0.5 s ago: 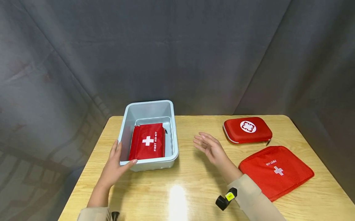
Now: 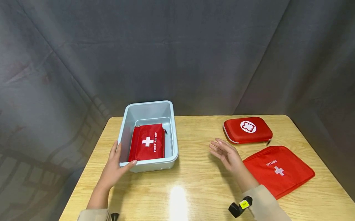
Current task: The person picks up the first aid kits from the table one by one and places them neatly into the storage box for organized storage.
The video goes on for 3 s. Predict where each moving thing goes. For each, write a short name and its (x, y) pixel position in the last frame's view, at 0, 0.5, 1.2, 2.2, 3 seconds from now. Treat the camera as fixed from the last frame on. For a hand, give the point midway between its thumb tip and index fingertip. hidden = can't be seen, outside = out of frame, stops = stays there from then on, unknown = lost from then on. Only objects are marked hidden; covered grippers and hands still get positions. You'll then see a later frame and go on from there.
right hand: (220, 142) (232, 147) (246, 152) (275, 160) (303, 174)

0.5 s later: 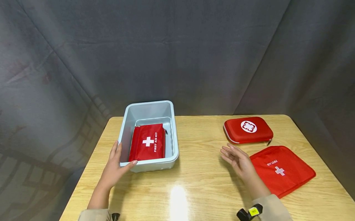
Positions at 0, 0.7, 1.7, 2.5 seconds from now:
right hand: (233, 147) (247, 152) (276, 160) (304, 174)

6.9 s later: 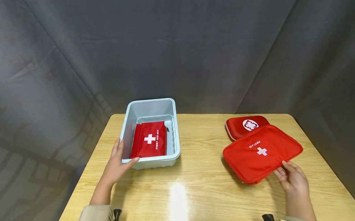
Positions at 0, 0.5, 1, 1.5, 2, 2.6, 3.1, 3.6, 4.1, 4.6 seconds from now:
large red soft first aid bag: hidden (251, 147) (242, 142) (235, 136) (228, 132) (219, 129) (212, 127) (210, 123) (204, 121) hidden

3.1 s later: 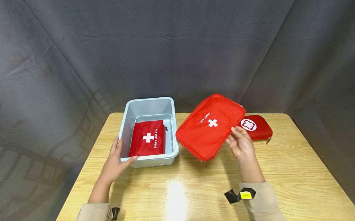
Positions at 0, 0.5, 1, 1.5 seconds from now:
large red soft first aid bag: (211, 126) (209, 122) (202, 120) hidden
right hand: (237, 128) (235, 124) (229, 121) unknown

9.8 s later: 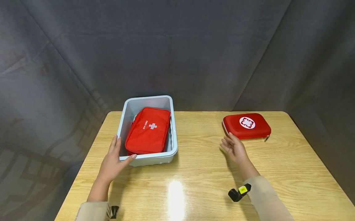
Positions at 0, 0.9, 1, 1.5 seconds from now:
right hand: (231, 133) (247, 137) (249, 137) unknown

